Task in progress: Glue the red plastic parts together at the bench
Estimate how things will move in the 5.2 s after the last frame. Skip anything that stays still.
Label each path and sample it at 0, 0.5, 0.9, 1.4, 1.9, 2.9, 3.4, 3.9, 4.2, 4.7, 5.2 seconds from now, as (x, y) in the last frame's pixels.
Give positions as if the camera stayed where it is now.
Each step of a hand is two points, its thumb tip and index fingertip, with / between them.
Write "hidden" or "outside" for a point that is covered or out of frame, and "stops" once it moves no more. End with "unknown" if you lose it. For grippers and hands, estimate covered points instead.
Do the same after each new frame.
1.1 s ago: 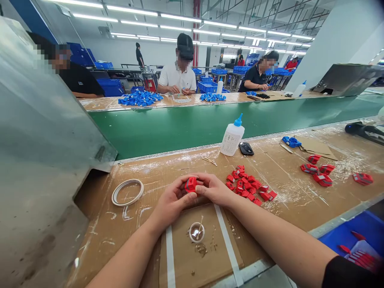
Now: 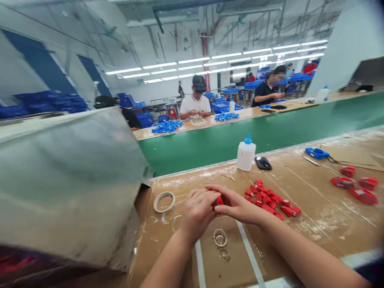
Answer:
red plastic block assembly: (218, 201) (272, 190) (326, 178) stops
red plastic block assembly: hidden outside (135, 248) (205, 193) (207, 189) (213, 202) stops
thin glue applicator stick: (221, 237) (221, 237) (221, 237) (223, 236) (220, 238) (216, 197) (218, 233) (218, 197) (218, 198) (217, 196) (217, 200)
left hand: (222, 208)/(223, 195) outside unknown

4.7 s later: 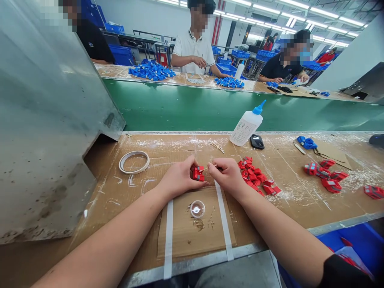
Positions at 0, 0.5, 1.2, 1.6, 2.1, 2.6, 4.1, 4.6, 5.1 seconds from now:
red plastic block assembly: (197, 174) (197, 172) (197, 167) (196, 165) (196, 163) (200, 165) (197, 165) (199, 165) (199, 168)
small red plastic part: hidden hidden hidden (222, 157) (207, 161) (205, 165) hidden hidden hidden
thin glue applicator stick: (206, 168) (205, 172) (200, 205) stops
left hand: (208, 184)/(196, 171) (208, 184)/(196, 171) (208, 176)/(197, 166) (207, 174)/(197, 163) (207, 172)/(196, 161) (202, 166)/(195, 165) (201, 166)/(193, 163) (200, 169)/(194, 166) (200, 173)/(195, 169)
right hand: (209, 165)/(223, 174) (208, 168)/(221, 175) (227, 160)/(235, 161) (220, 161)/(218, 159) (208, 158)/(203, 158) (205, 158)/(205, 167) (202, 163)/(200, 170) (201, 169)/(202, 174) (200, 172)/(203, 178)

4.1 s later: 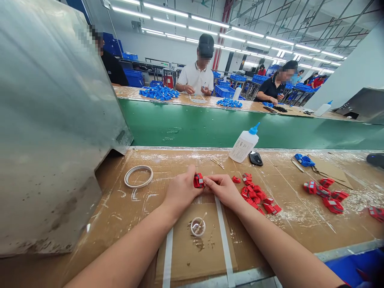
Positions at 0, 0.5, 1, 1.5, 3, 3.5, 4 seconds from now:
red plastic block assembly: (199, 181) (200, 181) (200, 184) (199, 186) (214, 181) hidden hidden
left hand: (201, 182)/(195, 179) (201, 184)/(196, 181) (201, 189)/(196, 185) (199, 190)/(197, 185) unknown
right hand: (203, 179)/(201, 186) (202, 185)/(203, 190) (201, 188)/(204, 194) (200, 188)/(204, 198) (199, 199)/(197, 180) unknown

